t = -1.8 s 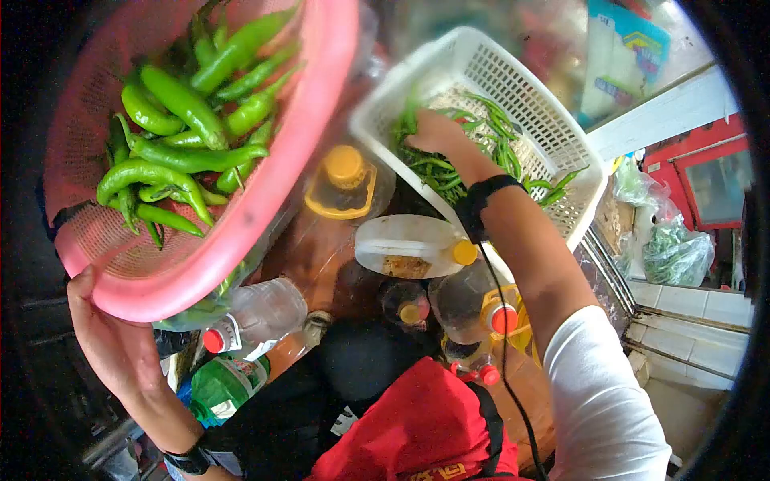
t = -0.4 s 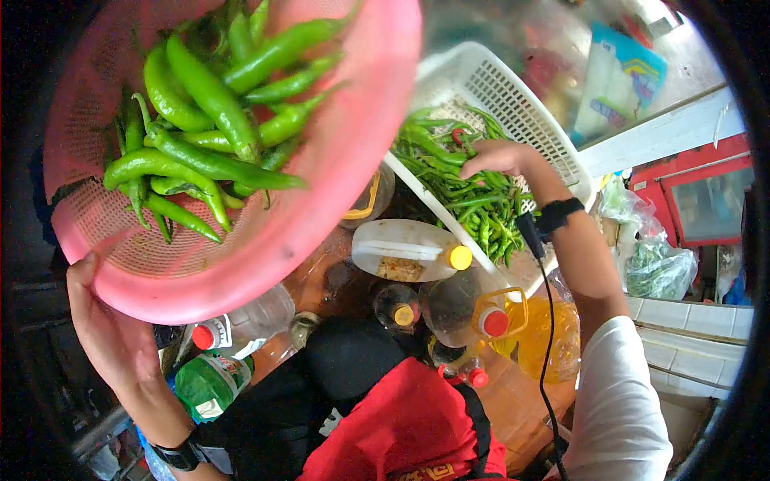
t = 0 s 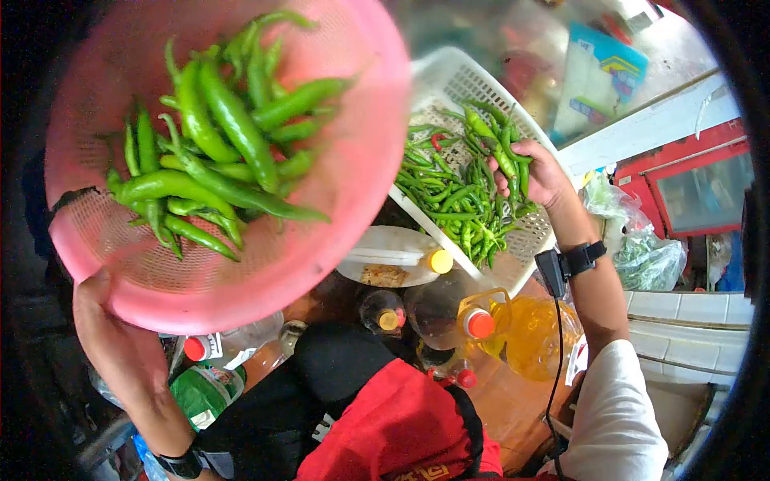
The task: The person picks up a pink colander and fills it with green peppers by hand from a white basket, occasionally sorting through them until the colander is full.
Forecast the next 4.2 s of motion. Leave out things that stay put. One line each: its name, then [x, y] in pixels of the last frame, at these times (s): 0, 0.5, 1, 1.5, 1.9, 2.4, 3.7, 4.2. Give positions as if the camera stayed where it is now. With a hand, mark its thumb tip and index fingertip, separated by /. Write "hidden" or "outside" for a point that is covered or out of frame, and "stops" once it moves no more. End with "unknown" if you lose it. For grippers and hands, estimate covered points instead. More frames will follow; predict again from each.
pink plastic colander: [226, 154] [341, 197] [357, 203] [364, 204] [368, 209] [374, 216] [306, 231] [314, 226]
handful of green peppers: [499, 147] [525, 129] [387, 154] hidden hidden hidden hidden hidden
left hand: [99, 275]/[114, 243] [251, 261]/[256, 226] [269, 259]/[273, 226] [277, 262]/[283, 230] [280, 266]/[284, 230] [281, 264]/[289, 231] [249, 307]/[234, 252] [196, 290]/[194, 243]
right hand: [515, 146]/[486, 148] [551, 135]/[504, 127] [416, 154]/[378, 148] [365, 162]/[339, 150] [375, 172]/[356, 170] [385, 176]/[364, 164] outside/[124, 460] [434, 64]/[417, 69]

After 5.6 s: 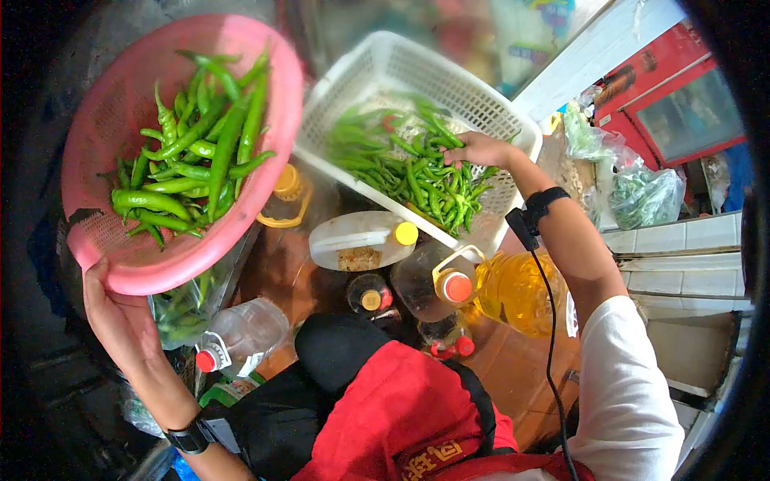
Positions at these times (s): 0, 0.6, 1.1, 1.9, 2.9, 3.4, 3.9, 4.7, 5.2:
pink plastic colander: [183, 154] [289, 173] [296, 177] [244, 169] [252, 176] stops
long green pepper: hidden hidden hidden hidden hidden hidden hidden [470, 149] [427, 166]
left hand: [99, 261]/[104, 243] [201, 231]/[202, 204] [203, 230]/[203, 200] [157, 237]/[156, 215] [174, 236]/[175, 210] [173, 236]/[174, 211] [176, 233]/[177, 208] [174, 233]/[174, 206] [182, 237]/[181, 208]
right hand: [444, 157]/[443, 156] [420, 188]/[410, 161] [400, 69]/[388, 58] [431, 142]/[431, 140] [437, 136]/[451, 156] [469, 180]/[466, 169] [451, 158]/[420, 151] [479, 135]/[485, 138] [442, 118]/[419, 116]

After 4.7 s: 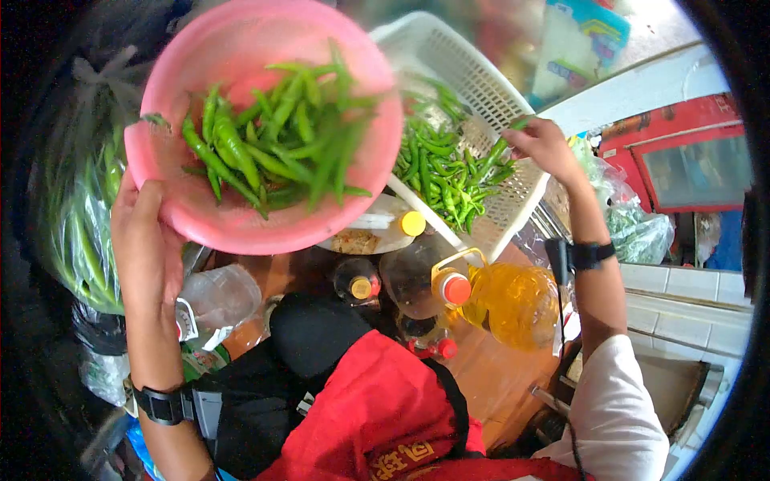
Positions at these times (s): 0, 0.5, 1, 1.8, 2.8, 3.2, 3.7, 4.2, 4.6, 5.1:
pink plastic colander: [268, 125] [274, 127] [233, 115] [218, 107] [222, 108] [228, 101] [230, 103] [233, 105] [236, 105] [290, 121]
long green pepper: [497, 152] [482, 158] hidden hidden hidden hidden hidden hidden hidden hidden
handful of green peppers: hidden hidden hidden hidden hidden hidden hidden [415, 110] [400, 119] [501, 86]
left hand: [160, 177]/[166, 144] [169, 184]/[174, 148] [95, 213]/[105, 188] [83, 197]/[94, 174] [87, 199]/[99, 174] [93, 199]/[99, 166] [98, 196]/[105, 161] [98, 190]/[105, 157] [103, 193]/[105, 154] [169, 189]/[164, 143]
right hand: [510, 140]/[514, 144] [516, 114]/[482, 104] [430, 159]/[442, 156] [458, 158]/[455, 143] [412, 153]/[419, 148] [377, 149]/[381, 127] [432, 128]/[441, 107] [421, 127]/[430, 114] [409, 140]/[412, 108] [505, 75]/[474, 62]

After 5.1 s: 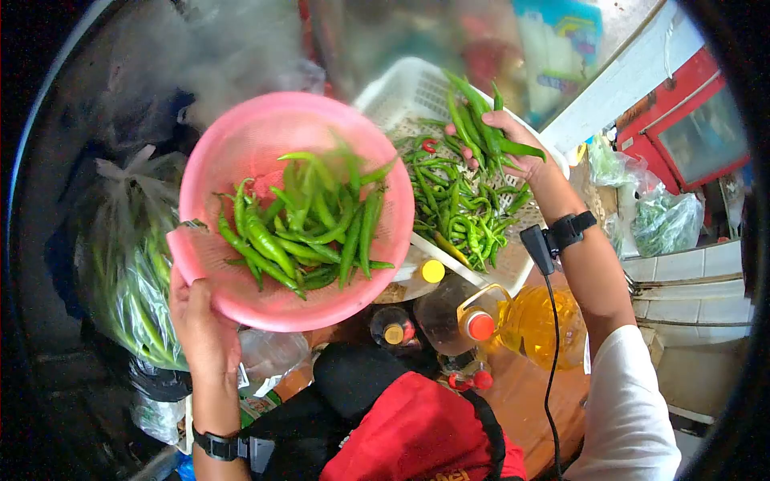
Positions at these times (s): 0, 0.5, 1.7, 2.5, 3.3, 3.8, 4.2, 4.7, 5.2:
pink plastic colander: [296, 210] [322, 224] [165, 163] [182, 169] [204, 181] [213, 185] [218, 186] [220, 186] [224, 199]
handful of green peppers: [484, 126] [310, 203] hidden hidden hidden hidden hidden hidden hidden
left hand: [209, 279]/[198, 241] [241, 285]/[244, 258] [122, 307]/[139, 269] [125, 296]/[139, 265] [140, 295]/[153, 263] [145, 292]/[152, 263] [149, 290]/[154, 264] [153, 292]/[158, 267] [152, 293]/[155, 271]
right hand: [483, 115]/[454, 107] [326, 144]/[317, 117] [480, 213]/[477, 200] [466, 214]/[475, 210] [418, 182]/[416, 164] [457, 215]/[451, 199] [455, 188]/[451, 173] [447, 217]/[437, 189] [453, 198]/[452, 181]

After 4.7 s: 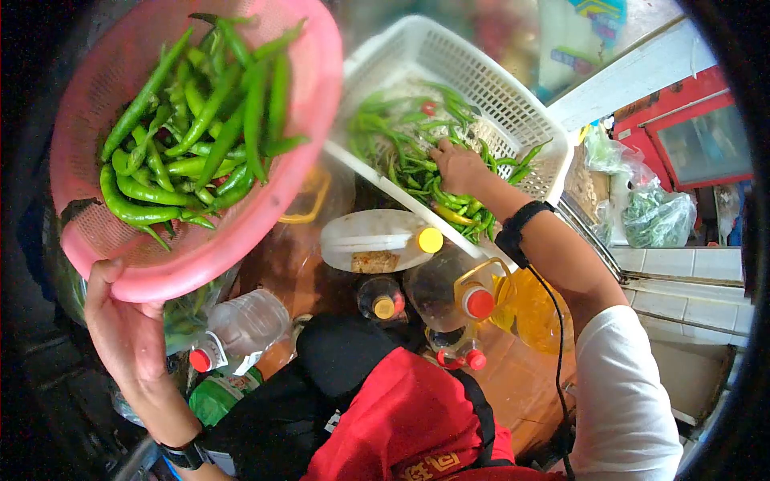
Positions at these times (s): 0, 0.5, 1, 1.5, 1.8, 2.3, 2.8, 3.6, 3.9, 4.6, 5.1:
pink plastic colander: [195, 135] [198, 149] [200, 147] [199, 144] [197, 147] [201, 148] [197, 154] [301, 196] [304, 192] [201, 156] [112, 164]
handful of green peppers: [455, 145] [452, 150] [449, 140] [451, 143] [458, 143] [436, 139] [460, 131] [414, 75] [310, 151] hidden hidden
left hand: [113, 267]/[120, 236] [113, 269]/[117, 241] [115, 263]/[122, 231] [116, 266]/[122, 236] [116, 266]/[123, 235] [119, 266]/[127, 234] [117, 264]/[126, 240] [232, 273]/[242, 254] [240, 268]/[249, 232] [106, 304]/[118, 257] [64, 310]/[67, 272]
right hand: [445, 184]/[435, 154] [455, 164]/[453, 146] [454, 153]/[449, 135] [448, 182]/[441, 161] [460, 159]/[462, 136] [433, 158]/[442, 139] [452, 154]/[443, 133] [407, 81]/[375, 71] [325, 156]/[305, 107] [471, 136]/[467, 133] [462, 173]/[464, 165]

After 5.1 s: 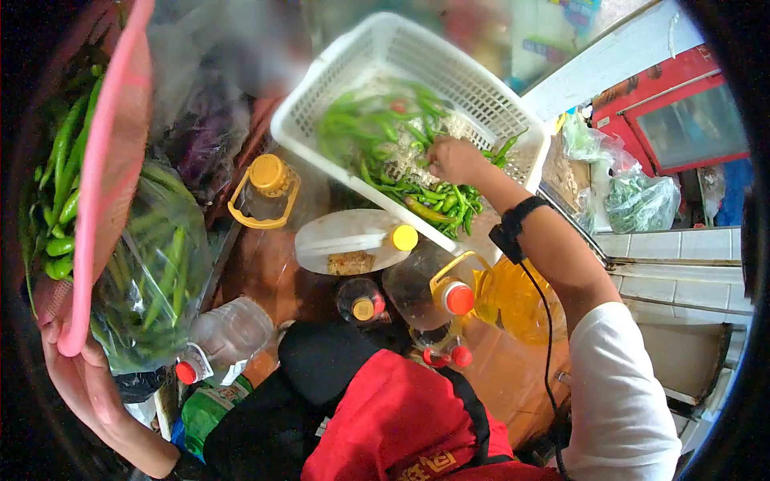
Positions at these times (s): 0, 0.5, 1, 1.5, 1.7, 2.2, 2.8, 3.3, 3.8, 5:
pink plastic colander: [87, 180] [90, 183] [99, 188] [103, 189] [107, 190] [112, 186] [117, 189] [124, 202] [131, 198] [136, 194]
small handful of green peppers: hidden hidden hidden hidden [447, 108] [433, 105] [416, 102] [408, 91] [430, 95] [432, 97]
left hand: [50, 328]/[51, 291] [52, 328]/[53, 296] [55, 325]/[60, 285] [57, 331]/[59, 285] [58, 329]/[60, 285] [59, 326]/[60, 280] [59, 320]/[62, 275] [61, 322]/[66, 279] [61, 319]/[67, 277] [60, 316]/[70, 276]
right hand: [436, 168]/[438, 160] [429, 155]/[438, 139] [434, 153]/[440, 133] [436, 145]/[442, 131] [442, 118]/[448, 119] [419, 144]/[421, 136] [421, 116]/[422, 96] [396, 121]/[390, 109] [419, 98]/[429, 91] [421, 75]/[414, 82]

